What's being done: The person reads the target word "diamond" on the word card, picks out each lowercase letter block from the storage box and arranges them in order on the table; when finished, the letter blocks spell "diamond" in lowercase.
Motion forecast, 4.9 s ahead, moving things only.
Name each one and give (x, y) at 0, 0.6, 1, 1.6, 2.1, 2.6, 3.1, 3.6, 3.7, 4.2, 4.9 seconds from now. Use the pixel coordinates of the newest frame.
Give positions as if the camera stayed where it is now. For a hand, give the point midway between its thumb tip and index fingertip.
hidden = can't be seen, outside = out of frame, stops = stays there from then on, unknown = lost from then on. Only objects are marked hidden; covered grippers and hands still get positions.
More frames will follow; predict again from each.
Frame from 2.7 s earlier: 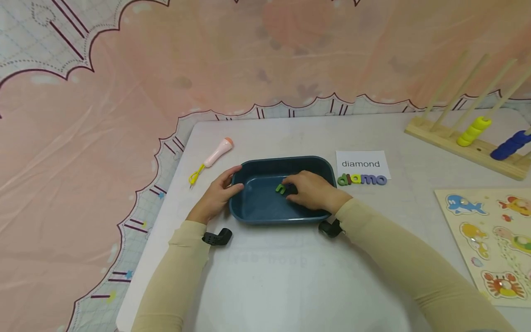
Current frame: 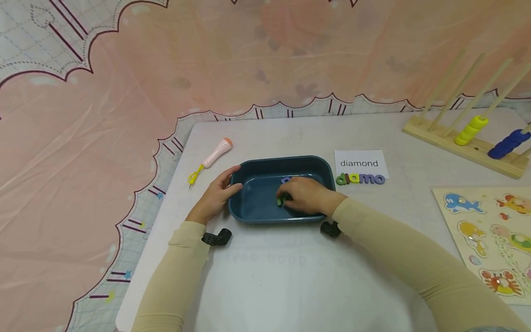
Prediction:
green letter n block: (281, 200) (309, 171) (352, 163) (388, 172) (392, 178) stops
right hand: (275, 201) (306, 173) (347, 164) (382, 172) (388, 177) (385, 179) (384, 179) (383, 179) (383, 179) (384, 171) (320, 174)

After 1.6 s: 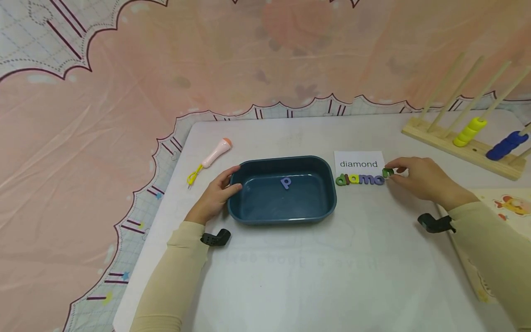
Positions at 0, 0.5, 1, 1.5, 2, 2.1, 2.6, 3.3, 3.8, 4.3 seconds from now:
right hand: (382, 173) (387, 178) (385, 179) (383, 180) (382, 180) (382, 180) (384, 171) (320, 174) (286, 187) (283, 190)

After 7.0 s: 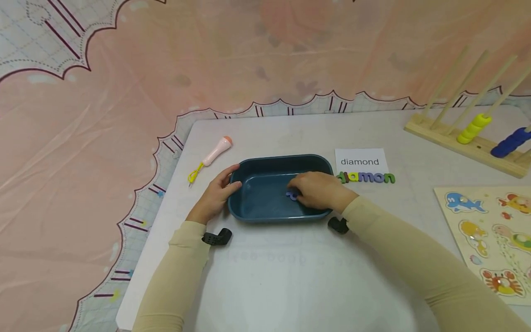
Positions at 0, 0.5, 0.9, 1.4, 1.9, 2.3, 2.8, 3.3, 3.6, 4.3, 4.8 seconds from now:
purple letter d block: (292, 195) (293, 196) (292, 196) (290, 194) (306, 180) (361, 166) (404, 169) (403, 175) (400, 176) stops
right hand: (286, 193) (286, 194) (285, 195) (284, 193) (302, 180) (357, 165) (398, 169) (399, 174) (396, 175) stops

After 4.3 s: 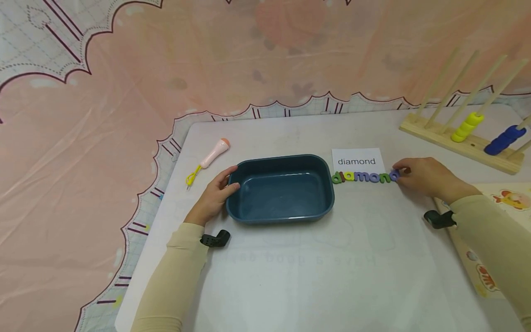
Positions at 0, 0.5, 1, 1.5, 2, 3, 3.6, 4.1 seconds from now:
right hand: (389, 175) (389, 175) (380, 177) (380, 178) (359, 175) (331, 177) (333, 175) (381, 171)

